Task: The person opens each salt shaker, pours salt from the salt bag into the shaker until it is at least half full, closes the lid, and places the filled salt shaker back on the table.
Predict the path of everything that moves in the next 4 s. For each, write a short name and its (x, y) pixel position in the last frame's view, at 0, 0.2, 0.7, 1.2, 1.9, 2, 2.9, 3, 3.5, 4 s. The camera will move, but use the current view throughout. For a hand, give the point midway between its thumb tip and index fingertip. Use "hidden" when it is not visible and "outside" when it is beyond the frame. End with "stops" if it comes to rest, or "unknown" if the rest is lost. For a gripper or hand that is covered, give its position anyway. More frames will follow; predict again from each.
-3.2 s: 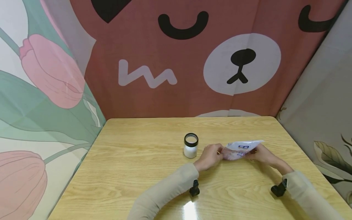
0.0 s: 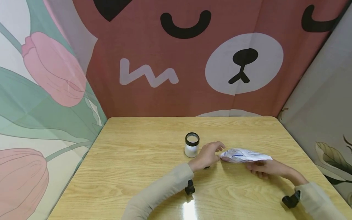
left hand: (224, 153) (224, 153) (225, 148) (226, 144) (218, 133) (216, 132) (201, 126) (200, 127) (196, 132) (196, 137)
right hand: (252, 168) (250, 172) (238, 180) (229, 179) (220, 173) (219, 173) (210, 164) (209, 163) (207, 162) (205, 160)

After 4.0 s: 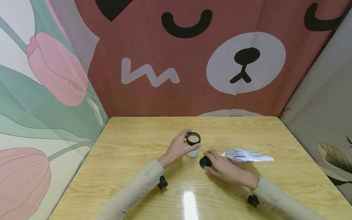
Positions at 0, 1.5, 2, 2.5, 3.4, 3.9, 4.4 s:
black salt shaker lid: (206, 163) (205, 162) (204, 162) (206, 155) (204, 143) (203, 139) (200, 137)
right hand: (206, 160) (206, 160) (205, 159) (207, 154) (207, 141) (206, 137) (203, 134)

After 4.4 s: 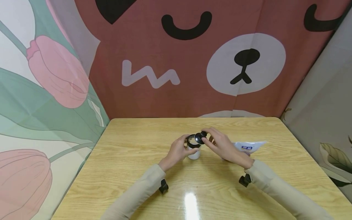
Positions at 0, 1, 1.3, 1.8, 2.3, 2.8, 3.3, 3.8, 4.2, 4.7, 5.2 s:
black salt shaker lid: (200, 138) (195, 138) stops
right hand: (203, 135) (197, 134) (197, 134) (196, 135) (195, 136) (194, 135) (195, 136) (195, 136) (196, 136) (200, 137) (208, 138)

